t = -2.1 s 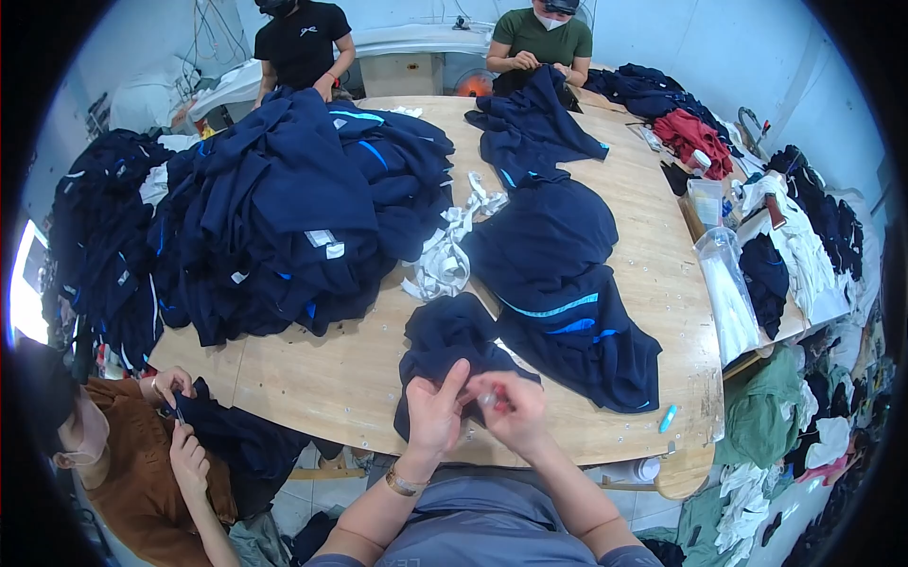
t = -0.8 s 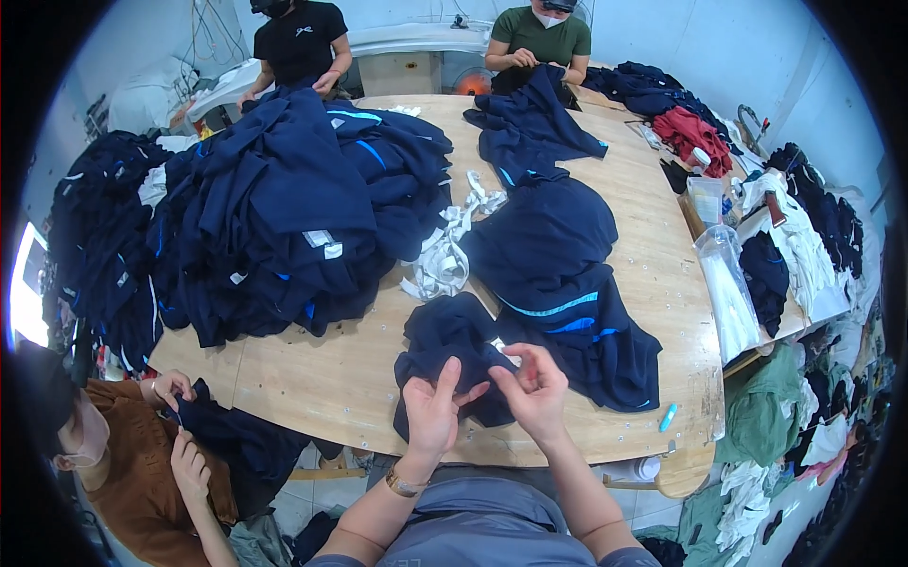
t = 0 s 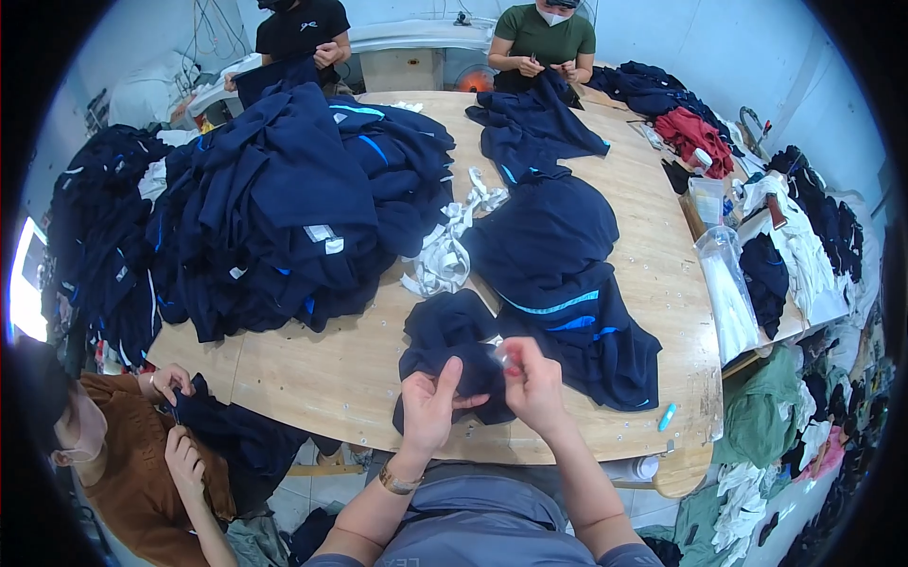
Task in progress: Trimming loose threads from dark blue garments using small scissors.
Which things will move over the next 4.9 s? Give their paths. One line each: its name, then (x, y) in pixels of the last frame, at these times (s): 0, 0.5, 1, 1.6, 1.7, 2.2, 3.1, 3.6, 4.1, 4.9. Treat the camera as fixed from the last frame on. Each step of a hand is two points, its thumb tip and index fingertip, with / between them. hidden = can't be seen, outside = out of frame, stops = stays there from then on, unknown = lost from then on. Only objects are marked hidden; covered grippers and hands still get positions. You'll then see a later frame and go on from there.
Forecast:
dark blue garment with white label: (454, 342) (452, 342) (453, 341) (454, 346) (454, 344) (440, 350) (434, 327) (442, 291) (490, 239) (485, 240)
small red thread snips: (506, 363) (500, 360) (525, 357) (529, 349) (508, 359) (507, 354) (508, 290) (486, 234) (515, 230) (517, 234)
left hand: (451, 360)/(472, 366) (453, 361)/(473, 363) (448, 360)/(469, 358) (462, 364)/(480, 364) (462, 363)/(482, 365) (467, 360)/(483, 359) (465, 316)/(475, 343) (464, 244)/(461, 252) (492, 242)/(483, 246) (494, 248)/(489, 245)
right hand: (500, 362)/(499, 354) (500, 360)/(501, 353) (512, 367)/(515, 368) (510, 350)/(505, 347) (499, 356)/(498, 350) (496, 349)/(499, 355) (489, 295)/(493, 311) (475, 237)/(479, 247) (477, 244)/(487, 229) (465, 232)/(469, 230)

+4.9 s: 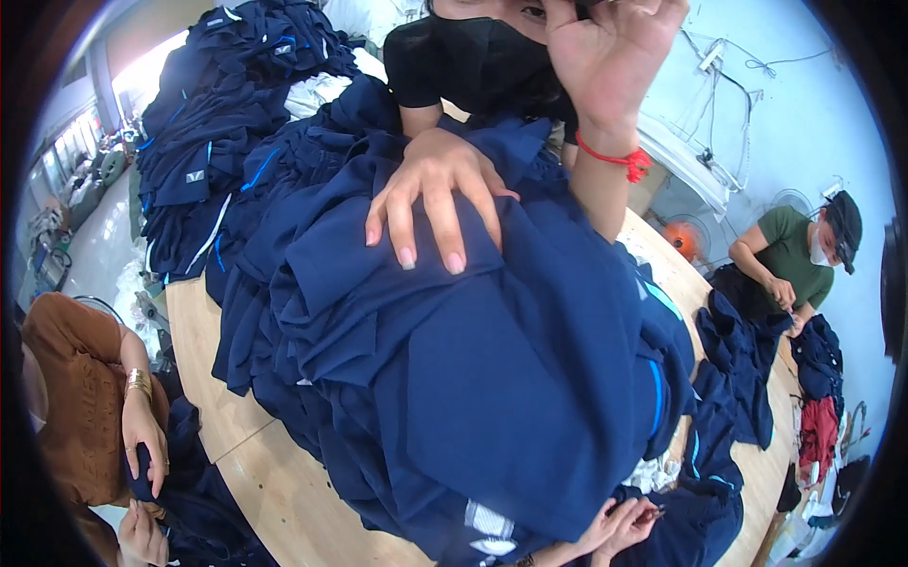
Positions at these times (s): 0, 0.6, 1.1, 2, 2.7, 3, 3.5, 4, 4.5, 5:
dark blue garment with white label: (624, 499) (581, 553) (587, 554) (571, 563) outside outside outside outside stops
small red thread snips: (653, 512) (681, 540) (672, 536) (646, 533) outside outside outside outside outside outside
left hand: (624, 518)/(622, 505) (616, 490)/(617, 505) (615, 517)/(626, 508) (621, 528)/(605, 517) outside outside outside outside outside outside
right hand: (613, 467)/(617, 462) (678, 522)/(662, 530) (653, 518)/(650, 518) (636, 532)/(644, 531) outside outside outside outside outside outside

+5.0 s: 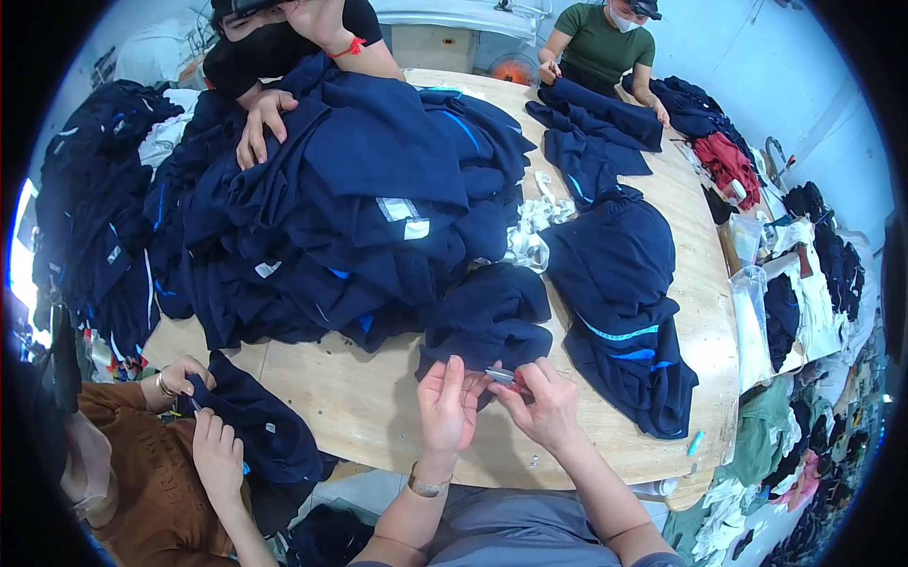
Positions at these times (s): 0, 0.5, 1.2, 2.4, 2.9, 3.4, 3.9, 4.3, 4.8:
dark blue garment with white label: (488, 320) (490, 324) (490, 324) (485, 335) (492, 341) (507, 367) (506, 369) (503, 357) (499, 323)
small red thread snips: (508, 378) (503, 381) (524, 366) (548, 353) (553, 354) (582, 381) (571, 400) (577, 364) hidden
left hand: (449, 359)/(473, 356) (453, 366)/(476, 365) (455, 365)/(474, 360) (511, 379)/(504, 368) (527, 386)/(521, 385) (533, 405)/(544, 387) (531, 397)/(530, 380) (475, 353)/(474, 343) (537, 272)/(527, 278)
right hand: (494, 389)/(521, 386) (493, 391)/(521, 389) (511, 376)/(528, 377) (528, 357)/(527, 362) (538, 364)/(543, 365) (564, 389)/(565, 394) (553, 400)/(555, 404) (566, 363)/(562, 372) (583, 376)/(580, 380)

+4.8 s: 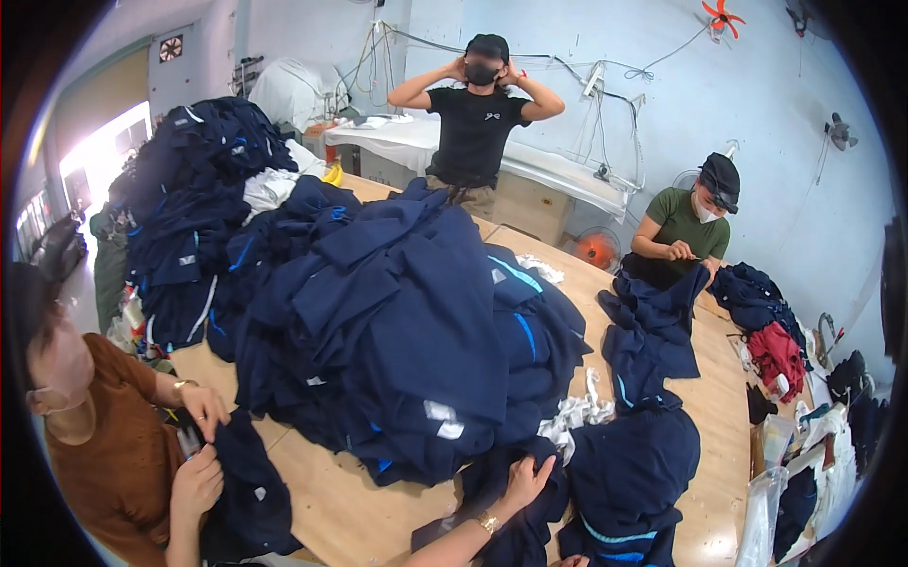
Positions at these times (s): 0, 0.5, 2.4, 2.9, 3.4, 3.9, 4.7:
dark blue garment with white label: (504, 496) (524, 500) outside outside stops
left hand: (555, 460)/(544, 463) (551, 451)/(535, 468) outside outside outside outside outside
right hand: (568, 559)/(564, 562) outside outside outside outside outside outside

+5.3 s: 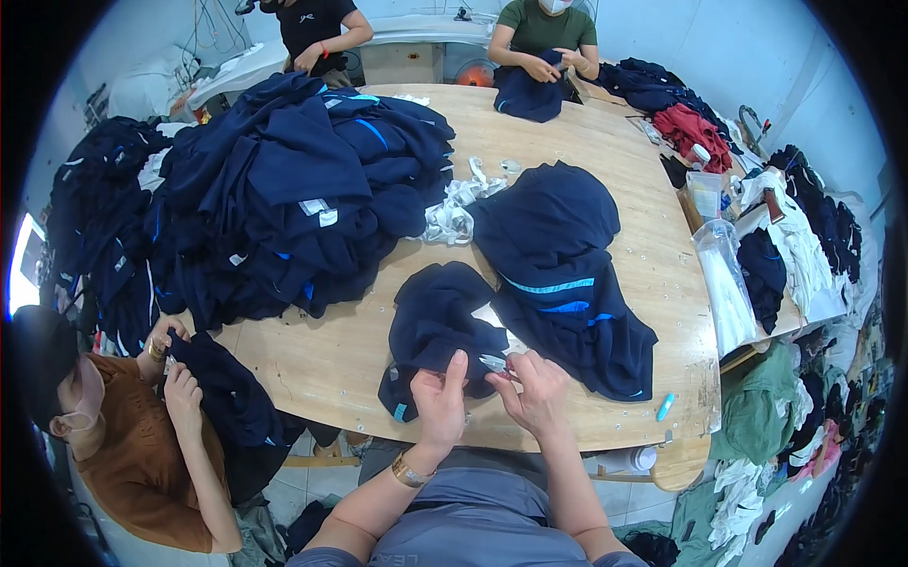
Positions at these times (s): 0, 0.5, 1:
left hand: (458, 353)/(463, 358) (462, 351)/(473, 342) (453, 349)/(470, 342)

